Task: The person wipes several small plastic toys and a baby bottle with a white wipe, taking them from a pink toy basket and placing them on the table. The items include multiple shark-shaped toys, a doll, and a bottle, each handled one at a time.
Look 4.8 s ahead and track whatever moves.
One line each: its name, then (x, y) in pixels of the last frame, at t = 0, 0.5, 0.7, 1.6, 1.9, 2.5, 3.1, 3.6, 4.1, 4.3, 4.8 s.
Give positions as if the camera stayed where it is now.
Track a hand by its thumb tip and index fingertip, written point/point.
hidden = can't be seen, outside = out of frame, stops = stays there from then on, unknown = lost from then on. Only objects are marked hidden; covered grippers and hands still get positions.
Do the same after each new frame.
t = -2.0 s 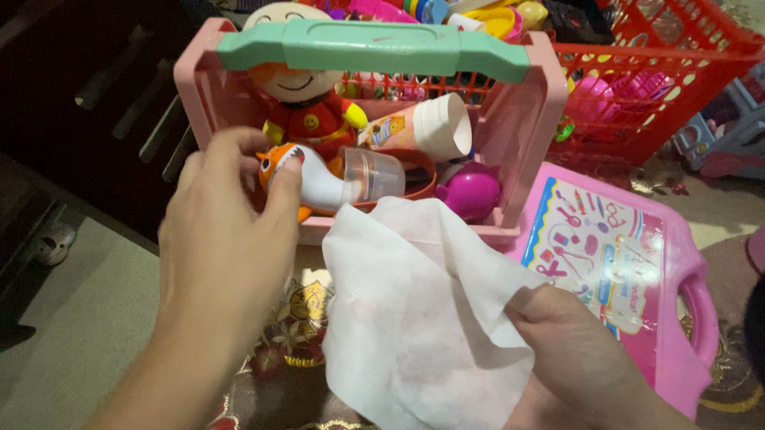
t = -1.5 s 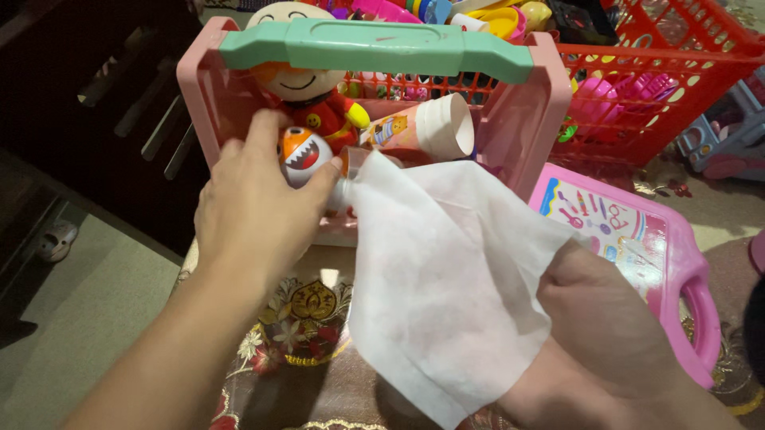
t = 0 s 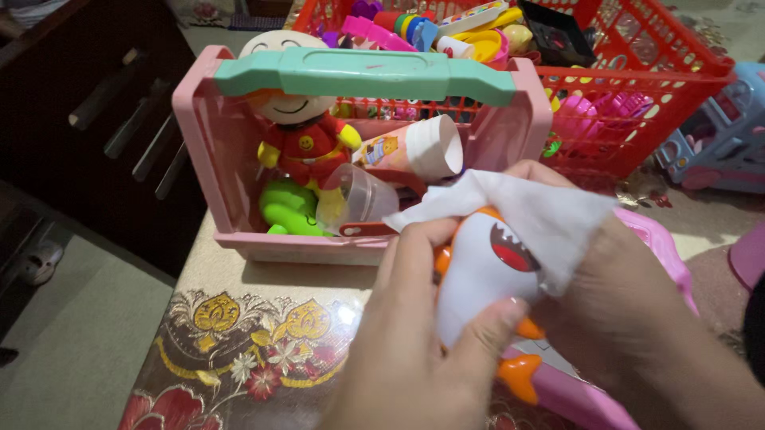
white wipe: (526, 215) (537, 209) (519, 183) (477, 183) (493, 105) (579, 174) (478, 189) (483, 177) (531, 205) (485, 191) (521, 166)
orange shark toy: (484, 287) (472, 258) (475, 266) (406, 208) (466, 162) (396, 86) (429, 85) (432, 89) (458, 148) (445, 109) (473, 172)
left hand: (509, 300)/(467, 226) (433, 256)/(458, 221) (436, 262)/(469, 244) (349, 179)/(432, 158) (406, 149)/(455, 123) (268, 27)/(367, 28) (370, 75)/(432, 69) (391, 126)/(440, 108) (380, 95)/(475, 79) (387, 99)/(458, 72) (439, 122)/(471, 109)
right hand: (476, 278)/(450, 212) (533, 178)/(469, 162) (517, 159)/(475, 166) (513, 193)/(489, 127) (506, 102)/(468, 100) (447, 225)/(435, 164) (543, 110)/(450, 132) (470, 78)/(426, 107) (528, 64)/(434, 93) (541, 75)/(441, 104) (545, 76)/(506, 134)

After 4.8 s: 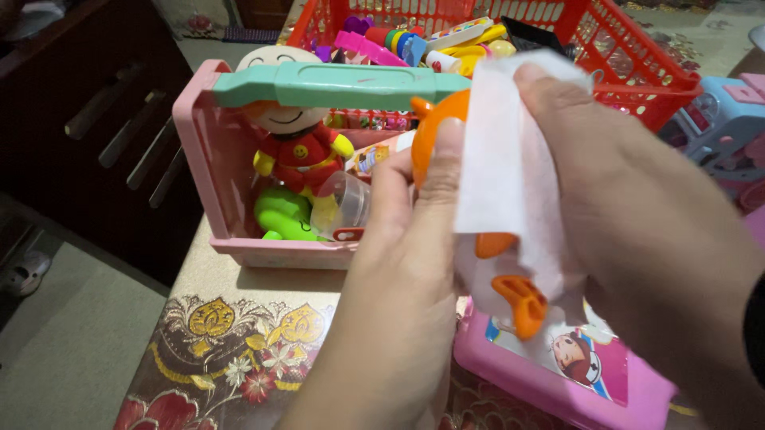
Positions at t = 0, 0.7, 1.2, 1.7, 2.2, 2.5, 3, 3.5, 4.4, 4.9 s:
white wipe: (512, 179) (529, 203) (538, 219) (695, 176) (420, 173) (503, 245) (487, 172) (455, 263) (455, 286) (446, 265)
orange shark toy: (466, 185) (463, 196) (423, 162) (407, 199) (425, 206) (439, 210) (464, 177) (424, 164) (341, 307) (313, 317)
left hand: (434, 138)/(464, 125) (401, 169)/(444, 161) (423, 164)/(421, 143) (338, 188)/(412, 171) (342, 129)/(449, 99) (328, 162)/(440, 136) (378, 97)/(460, 105) (328, 133)/(414, 118) (348, 279)/(318, 288) (305, 182)/(279, 153)
right hand: (532, 95)/(497, 148) (553, 169)/(570, 176) (574, 159)/(524, 128) (629, 95)/(587, 80) (464, 128)/(447, 119) (532, 171)/(467, 136) (487, 97)/(490, 52) (450, 249)/(434, 232) (487, 251)/(447, 250) (477, 226)/(410, 220)

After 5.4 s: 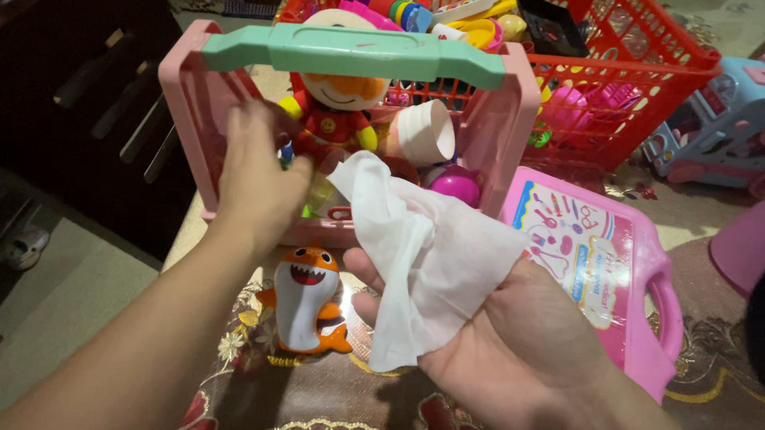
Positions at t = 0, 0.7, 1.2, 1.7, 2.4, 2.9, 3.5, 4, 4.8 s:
white wipe: (421, 257) (423, 268) (473, 241) (420, 214) (451, 185) (427, 141) (428, 264) (465, 229) (464, 183)
green shark toy: (305, 208) (293, 183) (255, 171) (449, 290) (464, 267) (423, 218) (392, 163) (373, 232) (384, 146)
red and yellow smiling doll: (335, 107) (309, 123) stops
left hand: (305, 160)/(288, 125) (287, 212)/(272, 172) (288, 203)/(196, 101) (466, 319)/(343, 130) (492, 325)/(348, 162) (460, 241)/(356, 123) (344, 150)/(388, 132) (379, 160)/(387, 178) (277, 48)/(353, 76)
right hand: (456, 218)/(385, 202) (455, 224)/(384, 202) (505, 190)/(434, 167) (421, 208)/(418, 216) (470, 164)/(434, 180) (464, 176)/(443, 149) (436, 212)/(395, 225) (484, 183)/(464, 218) (464, 82)/(437, 127)

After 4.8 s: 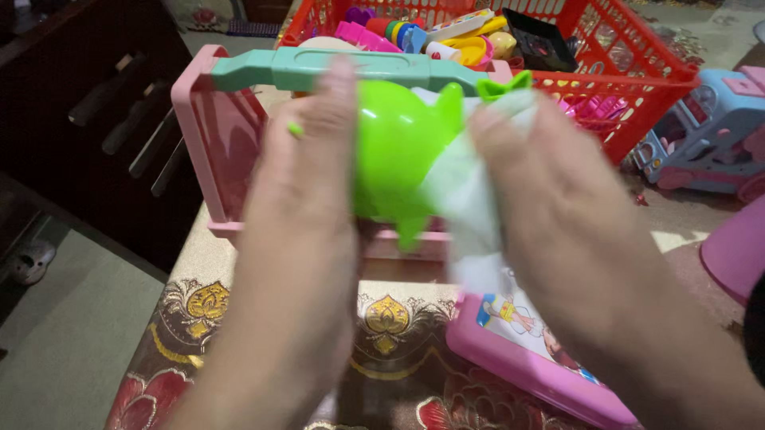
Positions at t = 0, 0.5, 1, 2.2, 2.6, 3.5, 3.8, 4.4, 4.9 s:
white wipe: (476, 191) (469, 143) (419, 159) (492, 68) (539, 47) (422, 211) (442, 173) (457, 157) (459, 180)
green shark toy: (412, 155) (400, 156) (410, 195) (465, 176) (409, 143) (429, 194) (458, 219) (425, 163) (380, 159)
left hand: (322, 71)/(378, 94) (300, 99)/(372, 99) (357, 103)/(423, 138) (375, 112)/(409, 148) (304, 82)/(384, 117) (342, 84)/(394, 102) (372, 88)/(393, 91) (333, 31)/(379, 30) (269, 49)/(348, 57)
right hand: (478, 101)/(450, 140) (419, 142)/(449, 121) (436, 142)/(421, 34) (490, 96)/(471, 95) (429, 136)/(412, 130) (402, 164)/(362, 149) (434, 97)/(409, 110) (438, 70)/(409, 78) (482, 141)/(455, 154)

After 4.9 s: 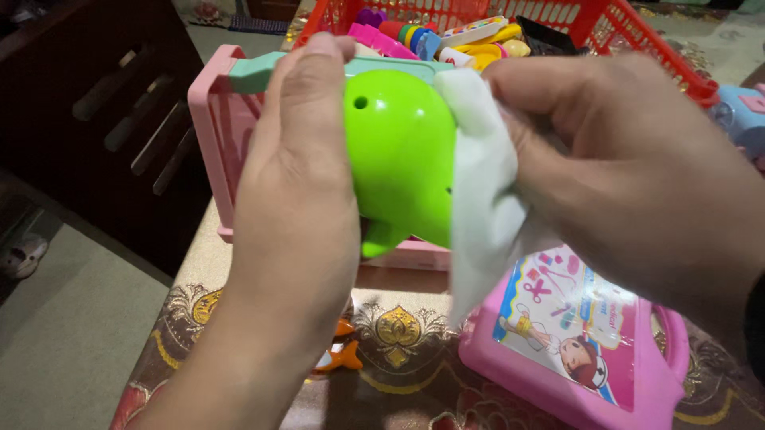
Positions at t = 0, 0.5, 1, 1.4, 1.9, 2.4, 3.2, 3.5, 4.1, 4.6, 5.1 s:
white wipe: (484, 185) (490, 185) (569, 173) (379, 129) (438, 181) (442, 179) (485, 193) (482, 186) (525, 183) (522, 183) (514, 192)
green shark toy: (412, 161) (403, 142) (358, 196) (372, 200) (390, 205) (389, 204) (413, 212) (415, 204) (438, 176) (419, 148) (423, 145)
left hand: (312, 42)/(383, 54) (282, 22)/(345, 37) (281, 132)/(348, 127) (351, 146)/(425, 140) (316, 88)/(410, 106) (321, 84)/(386, 123) (371, 83)/(449, 141) (381, 67)/(467, 137) (386, 53)/(466, 126) (347, 12)/(465, 114) (351, 18)/(406, 74)
right hand: (512, 147)/(481, 159) (499, 127)/(458, 139) (474, 217)/(464, 191) (410, 114)/(416, 83) (451, 140)/(415, 87) (430, 101)/(392, 87) (461, 135)/(442, 86) (476, 124)/(460, 74) (526, 73)/(476, 34) (521, 82)/(459, 24) (518, 71)/(497, 14)

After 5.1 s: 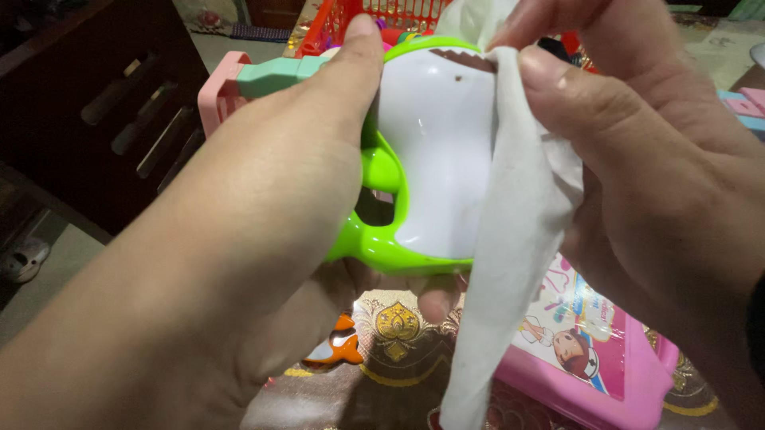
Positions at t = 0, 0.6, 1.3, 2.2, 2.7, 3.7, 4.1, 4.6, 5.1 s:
white wipe: (520, 209) (507, 220) (544, 238) (514, 129) (397, 311) (390, 323) (425, 271) (381, 227) (383, 218)
green shark toy: (430, 161) (439, 173) (464, 181) (387, 174) (345, 214) (210, 308) stops
left hand: (363, 41)/(414, 93) (390, 65)/(406, 128) (405, 76)/(476, 114) (309, 110)/(395, 87) (273, 194)/(309, 172) (228, 247)/(210, 244) (410, 208)/(432, 226) (385, 176)/(395, 189) (372, 162)/(356, 159)
right hand: (524, 95)/(504, 41) (483, 76)/(496, 56) (543, 129)/(508, 94) (445, 239)/(456, 107) (375, 232)/(338, 224) (424, 253)/(381, 258) (429, 224)/(408, 204) (457, 80)/(444, 69) (347, 50)/(370, 64)

